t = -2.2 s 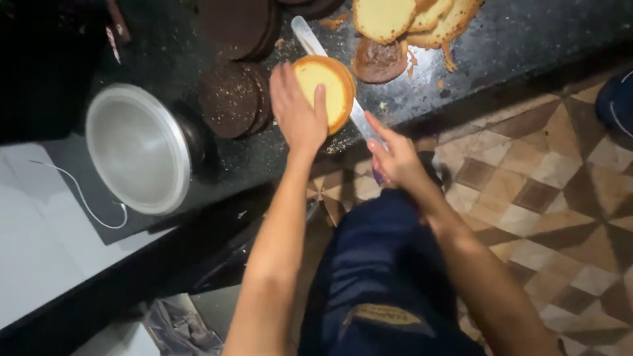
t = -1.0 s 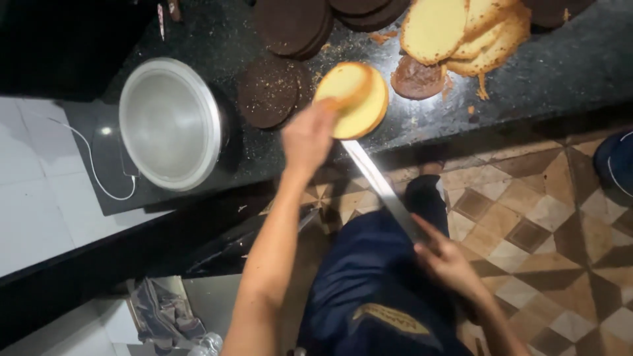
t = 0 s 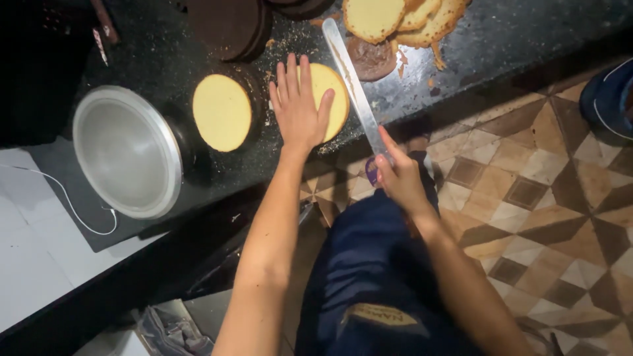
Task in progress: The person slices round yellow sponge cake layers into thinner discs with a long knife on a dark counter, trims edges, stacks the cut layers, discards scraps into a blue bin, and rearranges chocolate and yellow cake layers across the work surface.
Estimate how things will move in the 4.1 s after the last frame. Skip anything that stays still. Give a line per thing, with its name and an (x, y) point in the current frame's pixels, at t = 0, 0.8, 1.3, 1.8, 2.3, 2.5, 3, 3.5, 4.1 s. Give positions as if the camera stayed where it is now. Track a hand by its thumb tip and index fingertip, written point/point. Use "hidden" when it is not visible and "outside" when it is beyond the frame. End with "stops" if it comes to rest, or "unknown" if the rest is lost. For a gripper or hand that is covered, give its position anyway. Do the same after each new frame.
long serrated knife: (362, 107) (363, 153) (349, 146) (361, 151) (348, 139) (336, 138) (351, 185) (319, 192) (408, 190)
thin yellow sponge disc: (222, 112) (222, 112) (222, 112) (222, 112) (222, 112) (222, 112) (222, 112) (222, 112) (280, 116)
round yellow sponge cake: (315, 103) (317, 104) (316, 99) (324, 100) (325, 99) (327, 99) (342, 108) stops
left hand: (331, 92)/(302, 58) (330, 92)/(302, 61) (317, 88)/(282, 74) (325, 80)/(297, 54) (313, 87)/(283, 73) (312, 92)/(287, 77) (285, 117)/(260, 100) (241, 158)/(236, 154) (273, 142)/(254, 130)
right hand: (379, 159)/(381, 128) (381, 203)/(384, 175) (369, 191)/(370, 163) (379, 195)/(380, 167) (371, 182)/(368, 155) (360, 177)/(356, 148) (411, 224)/(405, 197) (381, 204)/(373, 177) (473, 223)/(475, 190)

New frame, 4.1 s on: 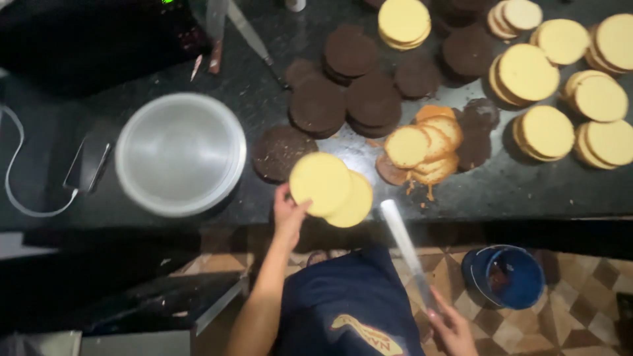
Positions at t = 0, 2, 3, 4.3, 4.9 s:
long serrated knife: (413, 265) hidden outside stops
thin yellow sponge disc: (319, 184) (536, 130) stops
pile of golden cake trimmings: (423, 150) (394, 162) (455, 164) (455, 182) (626, 249)
light brown cake trimming: (390, 170) (377, 164) hidden hidden hidden
pile of dark chocolate trimmings: (475, 136) (475, 136) (420, 143) hidden hidden
left hand: (306, 199)/(291, 185) (390, 162)/(355, 163) (450, 164)/(446, 145) (465, 164)/(449, 140) outside
right hand: (427, 315)/(429, 290) (610, 113)/(597, 105) (488, 156)/(464, 155) (467, 175)/(459, 174) outside/(613, 246)

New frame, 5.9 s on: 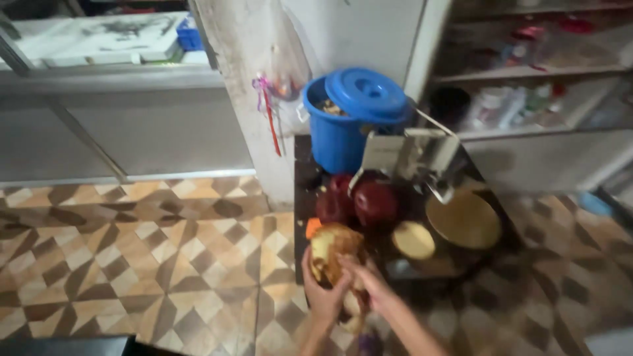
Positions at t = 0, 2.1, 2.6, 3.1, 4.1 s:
right hand: (345, 263)/(342, 252) outside outside unknown

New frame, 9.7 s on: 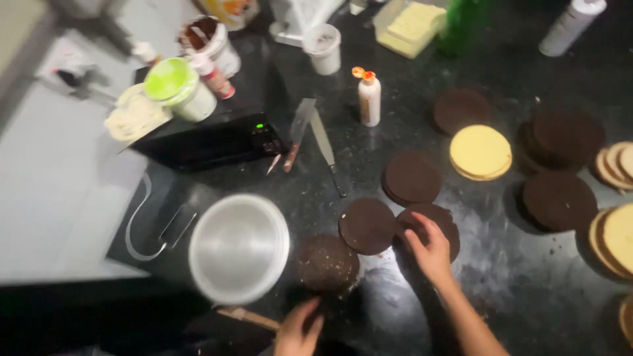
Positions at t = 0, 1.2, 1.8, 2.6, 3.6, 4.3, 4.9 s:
stack of chocolate cake layers: (412, 176) (412, 176) (412, 176) (412, 176) (362, 103) (357, 102) (357, 102)
chocolate cake disc: hidden hidden hidden hidden (393, 172) (344, 140) (344, 140)
stack of chocolate cake layers: (367, 225) (367, 225) (367, 225) (367, 225) (367, 225) (367, 225) (384, 187)
palette knife with dark handle: (326, 150) (326, 150) (326, 150) (307, 122) (308, 128) stops
left hand: (320, 322)/(315, 302) (264, 147)/(255, 128) (357, 157)/(349, 124) (334, 116)/(314, 105) (350, 109)/(347, 107) (321, 179)/(320, 163) (351, 218)/(339, 209)
right hand: (409, 235)/(416, 218) (392, 177)/(412, 159) (422, 300)/(452, 297) (438, 284)/(461, 281) (407, 168)/(415, 171) (375, 187)/(383, 174) (391, 184)/(394, 172)

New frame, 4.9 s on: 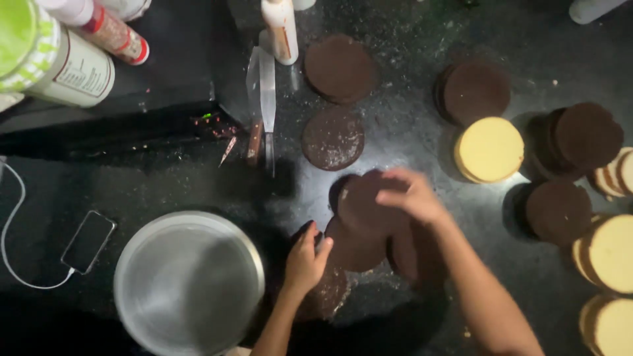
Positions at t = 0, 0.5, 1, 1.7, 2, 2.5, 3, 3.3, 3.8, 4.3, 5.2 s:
stack of chocolate cake layers: (373, 204) (403, 86) stops
chocolate cake disc: (354, 245) (383, 197) (398, 151) (392, 150) stops
stack of chocolate cake layers: (419, 253) (419, 253) (419, 253) (416, 253) (406, 247) (384, 205) (384, 205) (384, 205) (384, 205) (383, 199) (376, 207)
chocolate cake disc: hidden hidden hidden hidden hidden (416, 249) (420, 264) (383, 274) (360, 263) stops
crumb-covered chocolate cake layers: (322, 293) hidden hidden (313, 286) (313, 287) (316, 287) (300, 178) (300, 178) (300, 178) (302, 177) (321, 180)
chocolate cake disc: hidden hidden hidden hidden hidden hidden (317, 280) (315, 280) (297, 260) (300, 255) (300, 255)
left hand: (329, 241)/(311, 222) (379, 212)/(378, 193) (395, 175)/(393, 149) (303, 281)/(279, 260) (299, 296)/(269, 281) (311, 286)/(296, 265) (305, 251)/(280, 233) (311, 292)/(290, 277) (305, 303)/(290, 282) (278, 187)/(256, 183) (306, 183)/(281, 172)
right hand: (380, 198)/(382, 177) (416, 102)/(423, 97) (429, 184)/(435, 165) (426, 246)/(444, 232) (411, 234)/(413, 212) (424, 221)/(437, 205) (426, 285)/(437, 266) (378, 326)/(377, 305) (378, 274)/(392, 248) (410, 193)/(421, 184) (390, 216)/(403, 214)

